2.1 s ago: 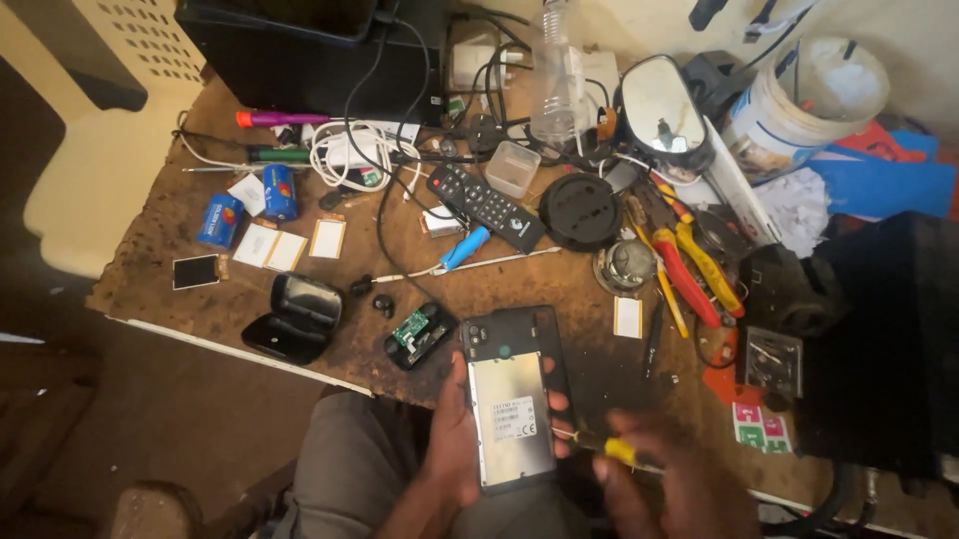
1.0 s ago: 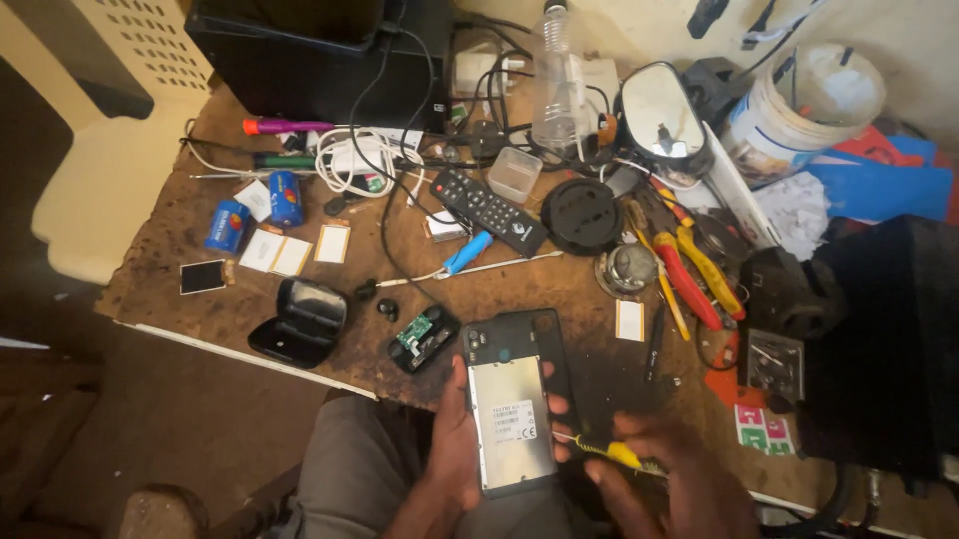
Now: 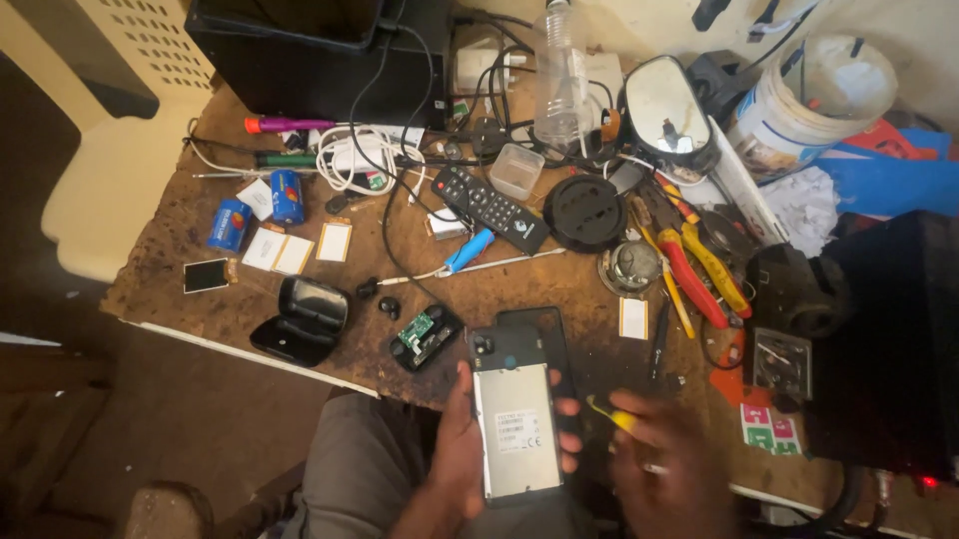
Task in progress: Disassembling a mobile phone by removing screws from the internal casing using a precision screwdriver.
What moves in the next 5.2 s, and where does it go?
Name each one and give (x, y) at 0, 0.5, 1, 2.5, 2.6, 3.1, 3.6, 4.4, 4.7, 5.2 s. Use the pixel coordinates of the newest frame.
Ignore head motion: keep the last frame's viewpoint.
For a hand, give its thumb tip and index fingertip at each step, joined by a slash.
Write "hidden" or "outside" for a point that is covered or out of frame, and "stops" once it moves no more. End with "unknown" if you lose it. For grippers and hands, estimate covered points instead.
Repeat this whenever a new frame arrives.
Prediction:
smartphone with exposed silver back plate: (515, 415) (520, 420) (529, 412) (533, 408) (536, 409) (535, 404) (535, 401) (530, 401) (525, 403) (524, 421)
yellow and black precision screwdriver: (619, 418) (638, 459) (597, 521) (584, 508) (566, 514) (585, 501) (570, 519) (568, 520) (630, 509) (606, 437)
left hand: (461, 366)/(557, 377) (471, 371)/(563, 382) (479, 369)/(567, 375) (485, 369)/(567, 371) (488, 369)/(569, 373) (487, 363)/(571, 369) (486, 361)/(570, 367) (482, 364)/(566, 367) (475, 366)/(562, 368) (478, 380)/(559, 381)
right hand: (621, 437)/(618, 403) (683, 500)/(655, 466) (597, 538)/(596, 502) outside/(568, 477) (575, 536)/outside (560, 510)/(565, 490) (607, 501)/(569, 493) outside/(576, 509) (620, 522)/(621, 481) (613, 458)/(615, 456)

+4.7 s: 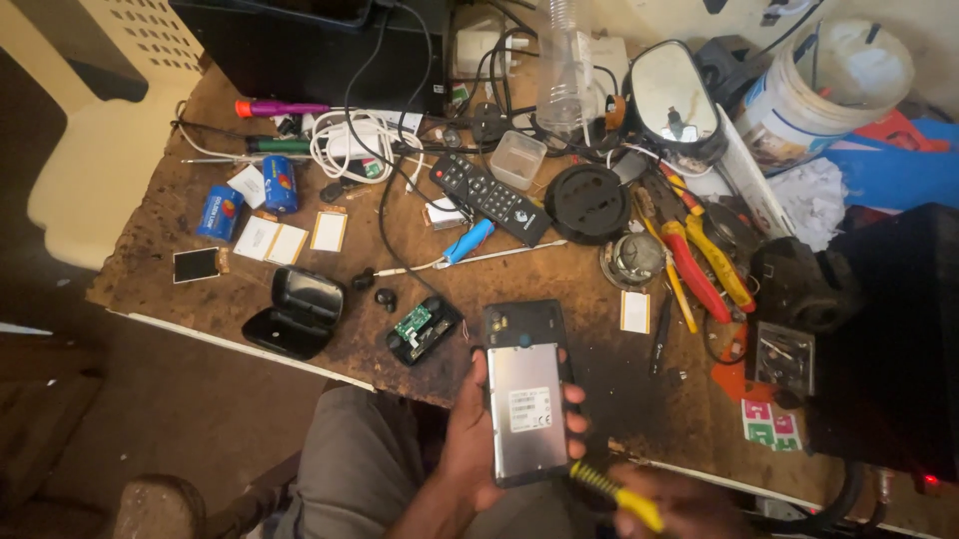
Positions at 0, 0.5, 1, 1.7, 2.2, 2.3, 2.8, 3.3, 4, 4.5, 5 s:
yellow and black precision screwdriver: (629, 500) (608, 428) (607, 522) (622, 512) (617, 513) (615, 512) (569, 480) (599, 473) (590, 494) (603, 489) (616, 495)
left hand: (475, 355)/(564, 358) (477, 370)/(560, 371) (467, 368)/(574, 395) (469, 367)/(572, 386) (467, 369)/(570, 384) (467, 369)/(571, 390) (463, 369)/(559, 393) (462, 362)/(556, 366) (465, 358)/(561, 364) (462, 360)/(560, 377) (456, 358)/(554, 351)
right hand: (619, 512)/(621, 471) (614, 449)/(617, 447) (633, 503)/(622, 457) (617, 514)/(603, 490) (607, 513)/(593, 504) (606, 513)/(599, 496) (588, 469)/(579, 472) (581, 491)/(613, 443) (598, 485)/(590, 447) (598, 469)/(585, 458) (615, 526)/(631, 506)

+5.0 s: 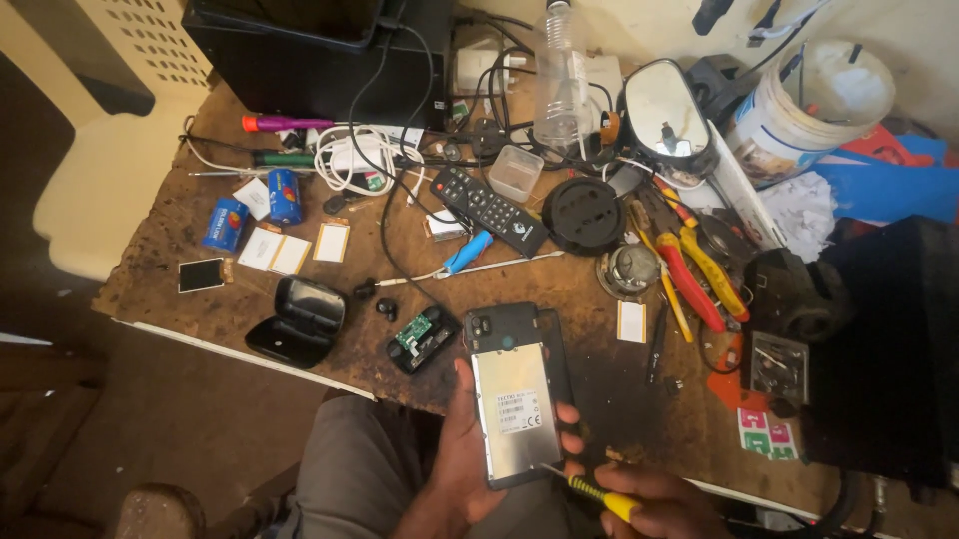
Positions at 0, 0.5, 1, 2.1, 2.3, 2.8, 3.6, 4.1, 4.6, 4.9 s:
smartphone with exposed silver back plate: (514, 395) (514, 408) (516, 405) (517, 398) (523, 399) (496, 386) (510, 389) stops
yellow and black precision screwdriver: (613, 502) (599, 424) (641, 496) (618, 490) (629, 488) (602, 471) (590, 460) (616, 453) (614, 471) (619, 475)
left hand: (456, 365)/(552, 359) (460, 374)/(556, 385) (457, 371)/(559, 386) (460, 367)/(560, 376) (466, 368)/(566, 377) (440, 355)/(540, 360) (455, 357)/(553, 366) stops
right hand: (613, 533)/(628, 512) (597, 439)/(606, 429) outside/(647, 492) (628, 525)/(624, 513) (594, 465)/(587, 473) (605, 497)/(606, 463) (606, 512)/(626, 523) (602, 464)/(625, 443) (610, 490)/(615, 439) (604, 492)/(620, 451)

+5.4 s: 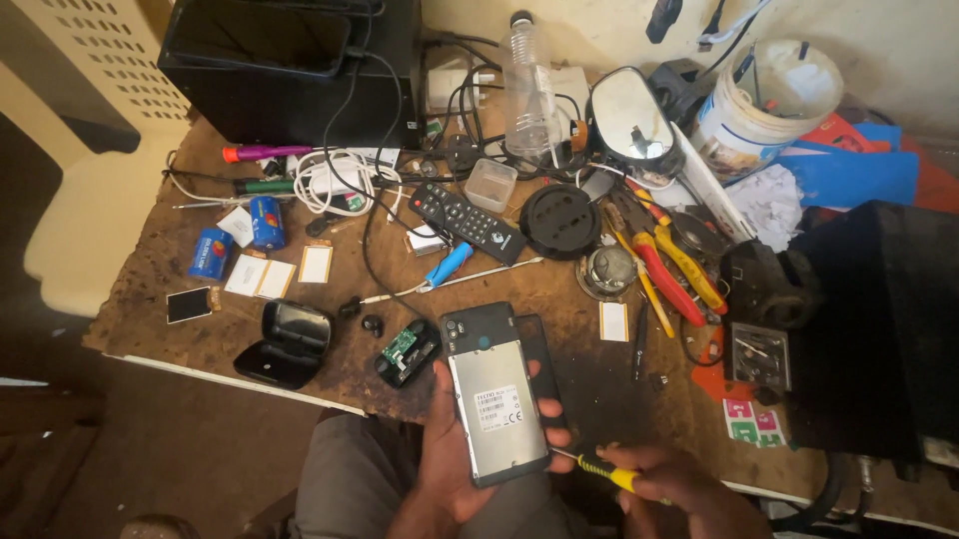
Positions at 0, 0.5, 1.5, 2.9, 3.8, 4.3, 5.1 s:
smartphone with exposed silver back plate: (494, 394) (513, 418) (524, 454) (534, 467) (534, 470) (531, 473) (527, 477)
yellow and black precision screwdriver: (620, 476) (587, 428) (614, 448) (598, 436) (574, 419) (585, 403) (570, 417)
left hand: (436, 367)/(538, 369) (459, 386)/(552, 397) (479, 415)/(557, 424) (495, 416)/(549, 386) (498, 421)/(544, 388) (500, 418)/(547, 395) (495, 408)/(542, 403)
right hand: (627, 492)/(627, 486) (593, 455)/(589, 447) (614, 459)/(610, 434) (598, 451)/(606, 447) (578, 441)/(577, 436) (576, 411)/(604, 389) (557, 432)/(563, 395)

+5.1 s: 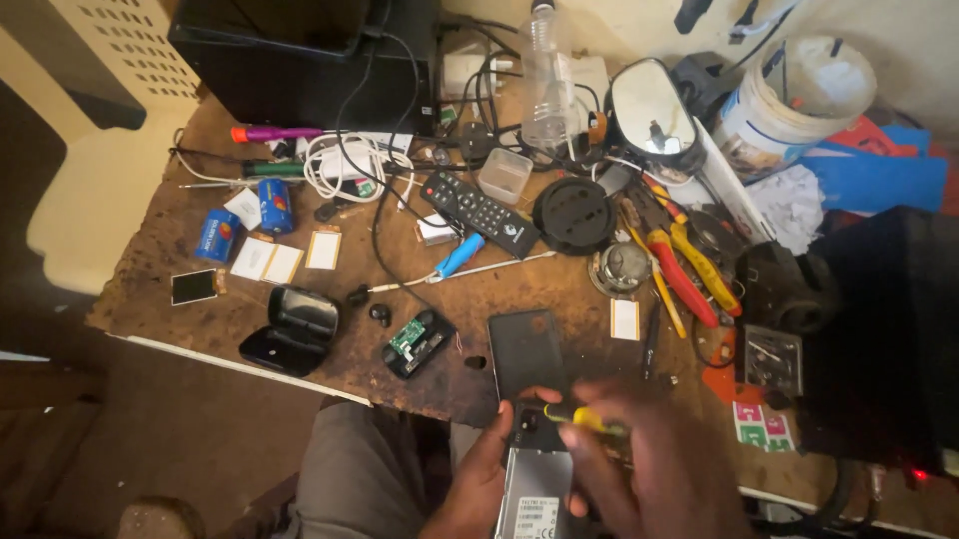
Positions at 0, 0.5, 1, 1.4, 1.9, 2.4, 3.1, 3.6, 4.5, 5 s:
yellow and black precision screwdriver: (586, 418) (566, 422) (570, 427) (580, 424) (625, 404) (603, 417) (601, 440) (606, 431) (590, 411) (570, 412)
left hand: (507, 405)/(555, 402) (502, 407)/(551, 402) (509, 411)/(552, 408) (503, 408)/(553, 403) (488, 410)/(544, 392) (476, 405)/(538, 386) (489, 409)/(550, 391) (506, 410)/(567, 399) (496, 399)/(555, 387) (495, 400)/(557, 388)
right hand: (572, 433)/(578, 395) (586, 453)/(571, 440) (582, 445)/(575, 457) (578, 445)/(580, 399) (623, 416)/(634, 396) (610, 436)/(613, 421) (599, 447)/(598, 428) (597, 426)/(628, 417) (580, 428)/(580, 397) (591, 440)/(581, 431)

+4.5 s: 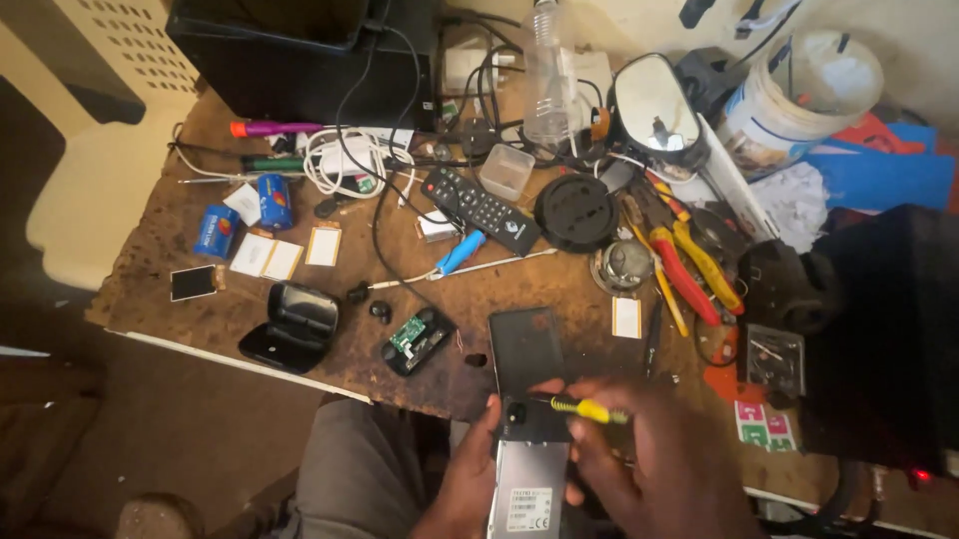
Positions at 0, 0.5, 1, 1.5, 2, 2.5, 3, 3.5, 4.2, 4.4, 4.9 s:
yellow and black precision screwdriver: (590, 409) (570, 410) (575, 413) (590, 411) (629, 398) (622, 427) (615, 435) (596, 424) (604, 412) (582, 408) (586, 396)
left hand: (496, 397)/(555, 385) (494, 398)/(557, 385) (495, 398)/(553, 385) (490, 400)/(553, 384) (477, 404)/(536, 380) (478, 400)/(542, 382) (484, 403)/(554, 390) (498, 405)/(565, 396) (484, 396)/(554, 389) (488, 391)/(558, 383) (478, 383)/(544, 371)
right hand: (580, 427)/(580, 395) (591, 438)/(581, 430) (588, 432)/(579, 402) (574, 424)/(604, 401) (625, 413)/(639, 401) (623, 444)/(628, 427) (609, 444)/(605, 426) (596, 409)/(598, 413) (598, 423)/(620, 404) (591, 412)/(591, 419) (598, 421)/(581, 388)

